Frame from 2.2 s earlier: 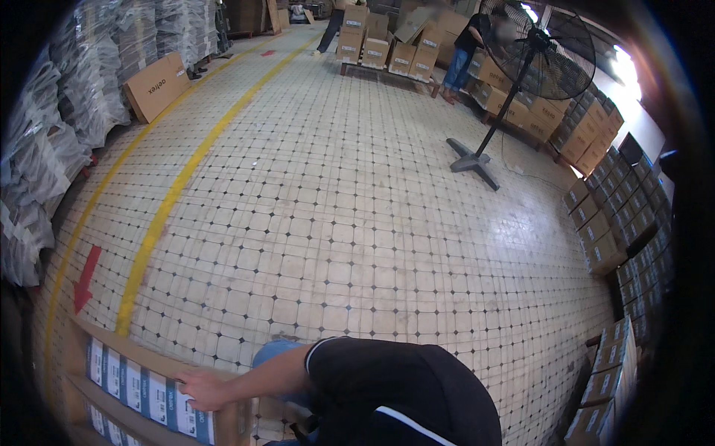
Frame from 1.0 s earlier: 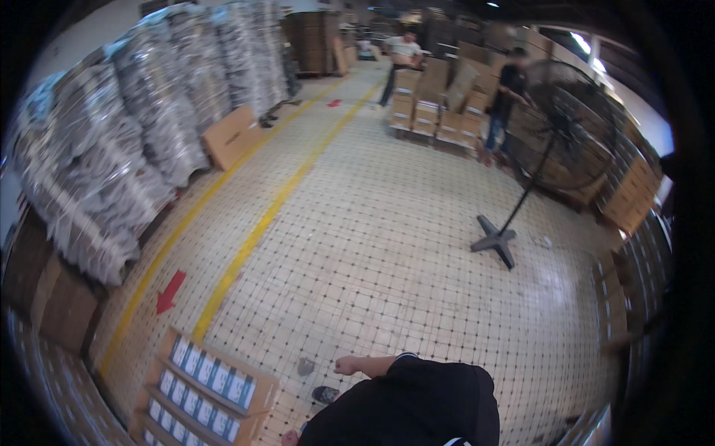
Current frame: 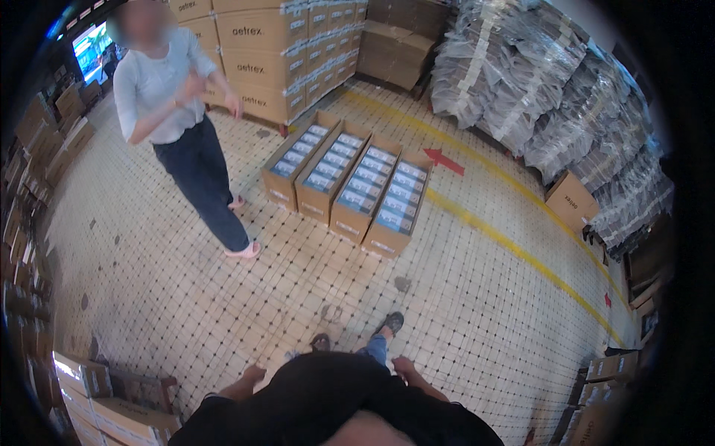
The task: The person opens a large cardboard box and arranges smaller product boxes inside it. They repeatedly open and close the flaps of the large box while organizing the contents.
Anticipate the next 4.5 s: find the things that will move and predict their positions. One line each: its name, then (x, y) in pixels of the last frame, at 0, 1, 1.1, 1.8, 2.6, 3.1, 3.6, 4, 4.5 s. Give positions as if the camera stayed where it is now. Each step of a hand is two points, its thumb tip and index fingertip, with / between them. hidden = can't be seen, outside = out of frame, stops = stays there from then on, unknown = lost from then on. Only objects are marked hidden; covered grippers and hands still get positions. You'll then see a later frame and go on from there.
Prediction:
left hand: (268, 374)/(263, 375) (274, 352)/(269, 353) (277, 347)/(272, 349) (276, 343)/(271, 344) (280, 361)/(275, 358) (302, 333)/(297, 332) (343, 317)/(335, 317) (410, 287)/(405, 286) (415, 253)/(407, 254)
right hand: (390, 365)/(393, 365) (386, 369)/(389, 371) (386, 370)/(389, 372) (385, 368)/(387, 370) (394, 367)/(397, 368) (405, 378)/(405, 384) (440, 343)/(439, 347) (450, 295)/(449, 300) (448, 260)/(449, 264)

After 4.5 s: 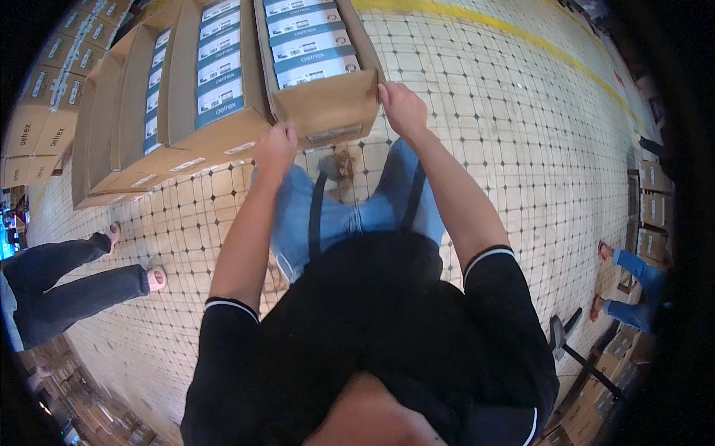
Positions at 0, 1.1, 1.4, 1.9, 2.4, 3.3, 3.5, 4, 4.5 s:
aetrex cardboard carton of shoe boxes: (316, 61) (301, 33) (300, 31) (305, 37) (307, 50) (307, 47) (306, 46) stops
left hand: (293, 122)/(284, 135) (224, 32)/(219, 42) (220, 24)/(216, 35) (267, 82)/(255, 85) (304, 161)/(296, 155) (288, 127)/(271, 99) (289, 134)/(270, 102) (290, 138)/(271, 104) (291, 141)/(274, 107)
right hand: (378, 89)/(387, 95) outside outside (347, 45)/(365, 42) (359, 142)/(369, 136) (358, 100)/(366, 76) (364, 109)/(368, 83) (367, 113)/(369, 86) (367, 114)/(368, 89)

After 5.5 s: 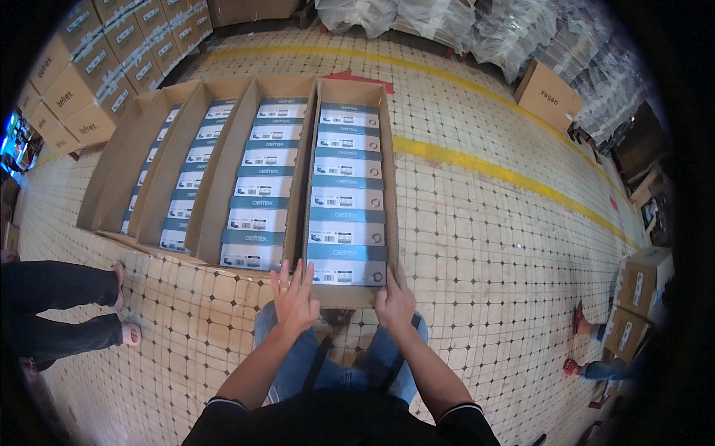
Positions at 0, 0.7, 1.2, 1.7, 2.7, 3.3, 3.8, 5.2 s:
aetrex cardboard carton of shoe boxes: (646, 284) (646, 284) (646, 284) (450, 242) (490, 261) (507, 258) (504, 272) (505, 261)
left hand: (311, 295)/(309, 264) (299, 261)/(296, 242) (298, 262)/(295, 242) (295, 271)/(297, 249) (404, 305)/(399, 286) (389, 285)/(377, 290) (403, 247)/(386, 255) (414, 275)/(402, 268)
right hand: (383, 290)/(388, 267) (414, 325)/(423, 318) (523, 324)/(535, 320) (400, 293)/(407, 291) (417, 269)/(416, 266) (460, 285)/(470, 278) (480, 249)/(487, 241) (464, 282)/(466, 281)

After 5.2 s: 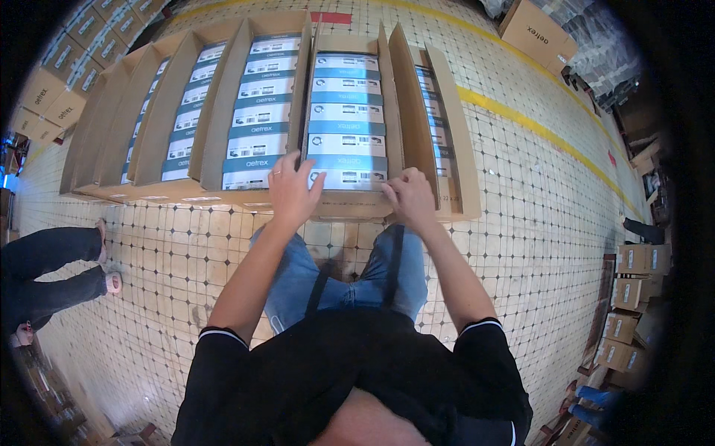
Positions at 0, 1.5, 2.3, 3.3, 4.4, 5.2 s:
aetrex cardboard carton of shoe boxes: (347, 125) (353, 131) (347, 123) (348, 119) (339, 108) (346, 106)
left hand: (320, 178)/(309, 173) (323, 151)/(306, 129) (310, 134)/(301, 140) (310, 135)/(301, 141) (309, 142)/(300, 147) (308, 135)/(300, 141)
right hand: (387, 189)/(394, 190) (387, 197)/(383, 169) (387, 195)/(380, 173) (391, 197)/(380, 178) outside (416, 214)/(406, 221)

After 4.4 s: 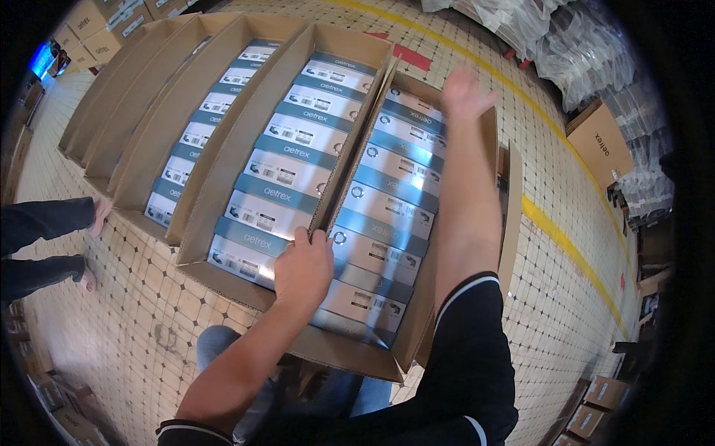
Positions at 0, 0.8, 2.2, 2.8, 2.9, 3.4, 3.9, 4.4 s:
aetrex cardboard carton of shoe boxes: (503, 212) (503, 212) (481, 273) (497, 269) (499, 254) (500, 252) (492, 307) (474, 295)
left hand: (330, 245)/(317, 246) (332, 233)/(320, 234) (417, 331)/(413, 320) (538, 223)/(517, 212) (547, 191)/(532, 174) (549, 197)/(532, 178) (439, 344)/(436, 314) (424, 304)/(415, 290)
right hand: (510, 75)/(476, 60) (417, 377)/(403, 377) (464, 343)/(484, 325) (589, 261)/(579, 267) (599, 241)/(590, 247) (596, 236)/(590, 242) (462, 362)/(475, 354) (419, 342)/(435, 330)

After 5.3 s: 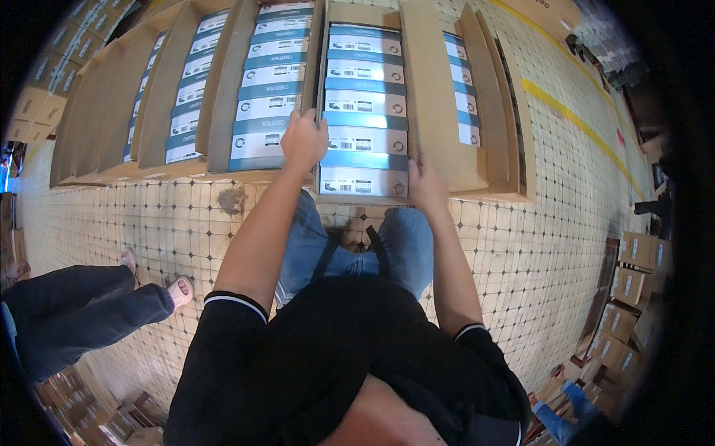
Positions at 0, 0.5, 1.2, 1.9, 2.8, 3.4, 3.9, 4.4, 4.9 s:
aetrex cardboard carton of shoe boxes: (364, 111) (365, 108) (364, 105) (363, 93) (364, 97) (365, 78) (357, 74) (368, 81) (368, 81)
aetrex cardboard carton of shoe boxes: (449, 100) (449, 100) (449, 100) (449, 100) (449, 100) (449, 100) (442, 93) (432, 93) (444, 109)
left hand: (324, 120)/(313, 115) (324, 124)/(313, 115) (327, 105)/(321, 112) (327, 108)/(321, 112) (324, 105)/(312, 94) (319, 102)/(311, 89) (314, 101)/(303, 81) (420, 151)/(417, 141) (436, 162)/(426, 152)
right hand: (408, 164)/(420, 149) (413, 165)/(421, 151) (398, 51)/(383, 54) unknown

